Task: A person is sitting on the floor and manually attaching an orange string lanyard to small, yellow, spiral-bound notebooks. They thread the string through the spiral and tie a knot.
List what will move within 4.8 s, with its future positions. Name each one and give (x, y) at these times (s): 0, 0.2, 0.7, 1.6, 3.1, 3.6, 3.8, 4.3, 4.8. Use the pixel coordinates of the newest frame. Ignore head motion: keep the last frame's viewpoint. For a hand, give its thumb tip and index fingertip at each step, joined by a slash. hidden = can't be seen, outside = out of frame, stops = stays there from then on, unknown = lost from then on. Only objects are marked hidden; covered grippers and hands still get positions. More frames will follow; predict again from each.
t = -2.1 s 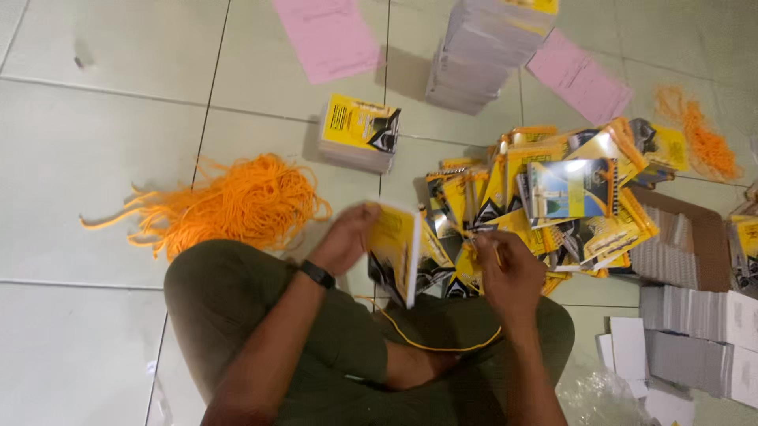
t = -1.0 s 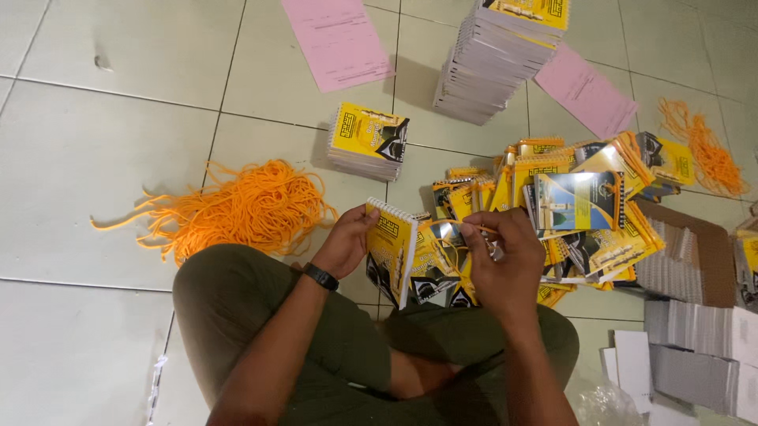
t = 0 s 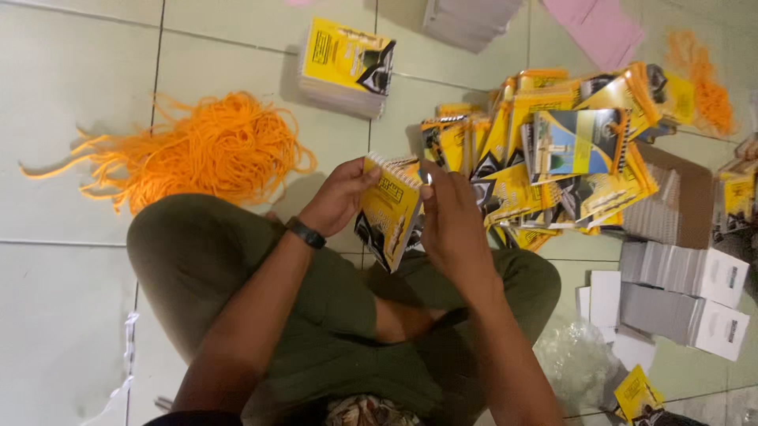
yellow spiral notebook: (388, 213) (388, 211) (396, 217) (386, 224) (407, 232) (393, 224) stops
orange string lanyard: (409, 168) (407, 165) (402, 168) (330, 155) (400, 206) (401, 208) (402, 211) (409, 213) (411, 215)
left hand: (376, 172)/(392, 169) (385, 174)/(400, 170) (386, 172)/(398, 162) (246, 68)/(240, 73) (398, 197)/(399, 195) (399, 199)/(401, 186) (404, 199)/(401, 185) (410, 209)/(408, 190) (410, 211)/(412, 188)
right hand: (428, 188)/(423, 161) (414, 198)/(422, 164) (419, 198)/(422, 162) (398, 204)/(396, 177) (404, 216)/(402, 215) (403, 215)/(400, 219) (406, 215)/(402, 219) (420, 210)/(417, 208) (418, 215)/(417, 210)

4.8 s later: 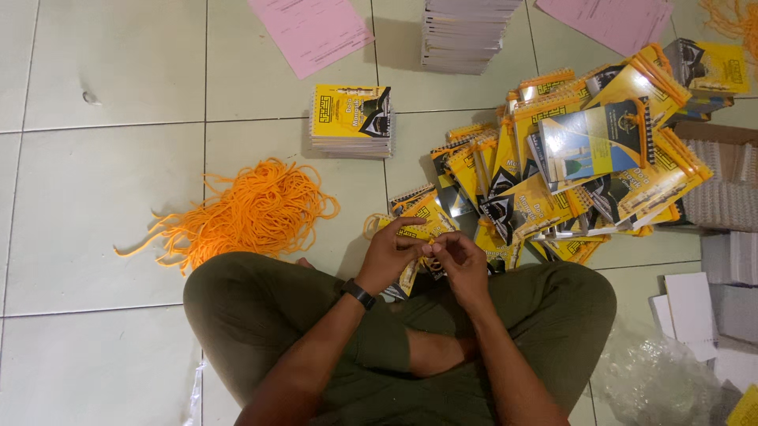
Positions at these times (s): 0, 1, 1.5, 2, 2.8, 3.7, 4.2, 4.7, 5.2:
left hand: (426, 244)/(425, 220) (416, 247)/(423, 254) (421, 244)/(420, 232) (424, 245)/(430, 232) (430, 250)/(423, 246) (416, 240)/(413, 236) (415, 241)/(417, 239) (411, 239)/(413, 237) (416, 247)/(424, 238)
right hand: (436, 245)/(435, 241) (430, 248)/(427, 250) (434, 239)/(432, 240) (436, 239)/(431, 241) (434, 243)/(429, 248) (429, 249)/(425, 252) (431, 248)/(426, 248) (429, 253)/(424, 252) (433, 247)/(430, 248)

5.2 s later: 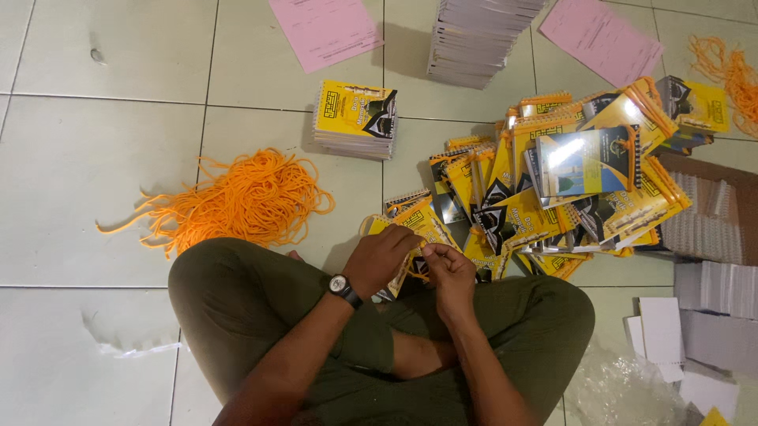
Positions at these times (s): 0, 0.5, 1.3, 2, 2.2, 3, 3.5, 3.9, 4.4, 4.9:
yellow spiral notebook: (385, 256) (385, 256) (385, 256) (383, 239) (374, 227) (393, 418) (367, 303) (436, 396) (404, 361) (299, 301)
orange string lanyard: (420, 247) (419, 253) (421, 257) (528, 257) (538, 249) (432, 293) (447, 292) (457, 358) (428, 315) (389, 293)
left hand: (410, 247)/(419, 239) (415, 252)/(414, 241) (420, 268)/(409, 268) (387, 216)/(387, 216) (367, 200)/(372, 200) (426, 389)/(425, 397) (355, 256)/(366, 260) (437, 329)/(445, 342) (395, 295)/(416, 306) (292, 228)/(319, 256)
right hand: (427, 248)/(423, 250) (424, 253)/(421, 255) (429, 248)/(423, 259) (699, 297)/(691, 301) (701, 305)/(690, 278) (445, 199)/(440, 194) (489, 307)/(479, 298) (435, 293)/(437, 299) (460, 301)/(418, 270) (464, 324)/(457, 331)

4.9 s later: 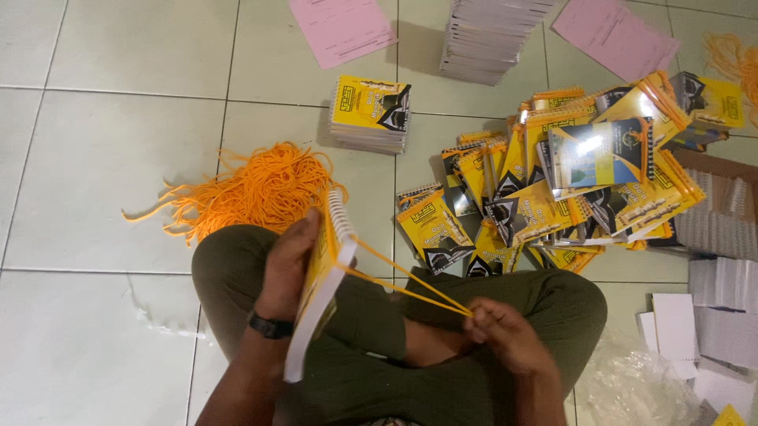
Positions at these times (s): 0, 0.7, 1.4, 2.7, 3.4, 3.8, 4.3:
yellow spiral notebook: (320, 282) (324, 303) (338, 297) (392, 267) (447, 355) (436, 381) (435, 344)
orange string lanyard: (403, 284) (411, 284) (446, 276) (475, 249) (465, 320) (467, 350) (456, 308)
left hand: (312, 215)/(337, 242) (346, 242)/(363, 251) (325, 240)/(340, 246) (362, 219)/(364, 247) (438, 292)/(429, 317) (452, 332)/(446, 351) (460, 320)/(429, 330)
right hand: (476, 314)/(469, 322) (507, 278)/(509, 270) (557, 278)/(553, 273) (535, 271)/(535, 266) (463, 271)/(456, 278) (456, 302)/(455, 309) (466, 314)/(464, 306)

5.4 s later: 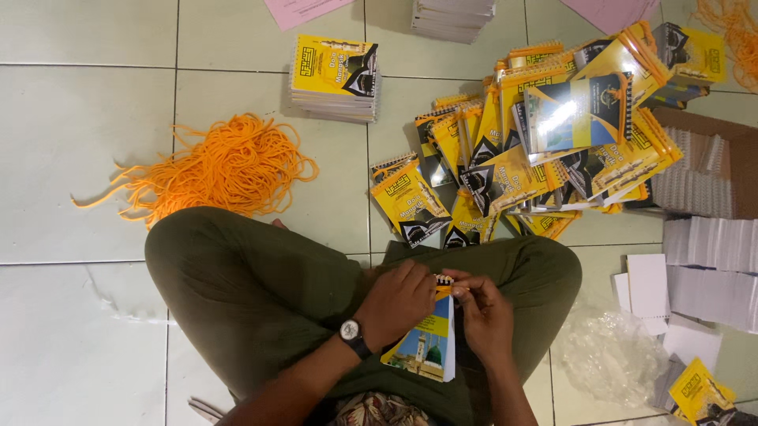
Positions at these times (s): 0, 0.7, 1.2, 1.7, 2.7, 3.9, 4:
right hand: (457, 289)/(457, 292) (459, 296)/(460, 280) (454, 287)/(452, 279) (445, 286)/(436, 278) (442, 290)/(440, 279) (441, 295)/(433, 287) (448, 301)/(438, 289)

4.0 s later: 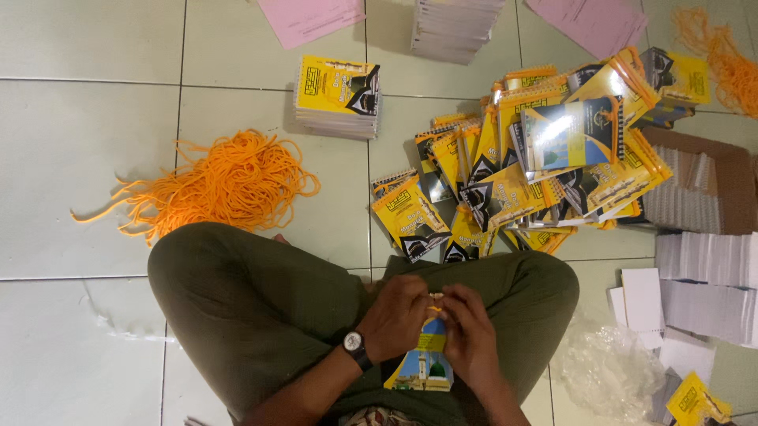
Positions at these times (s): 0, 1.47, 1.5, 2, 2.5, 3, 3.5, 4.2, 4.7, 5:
yellow spiral notebook: (422, 346) (428, 324) (426, 314) (420, 214) stops
orange string lanyard: (435, 310) (437, 281) (433, 270) (410, 182) stops
orange string lanyard: hidden hidden hidden hidden hidden (151, 89) (377, 260) (462, 283) (430, 351) (457, 376)
left hand: (440, 307)/(421, 312) (416, 278)/(426, 277) (411, 271)/(424, 265) (234, 182)/(234, 176) (207, 192)/(215, 169) (33, 46)/(85, 51) (375, 239)/(373, 221) (311, 224)/(292, 196) (377, 196)/(372, 197) (315, 99)/(293, 95)
right hand: (449, 314)/(439, 302) (441, 317)/(445, 290) (436, 321)/(438, 294) (398, 252)/(400, 227) (398, 254)/(397, 242) (403, 251)/(398, 241) (403, 310)/(379, 284) (597, 305)/(602, 311) (610, 282)/(605, 282) (567, 290)/(564, 283)

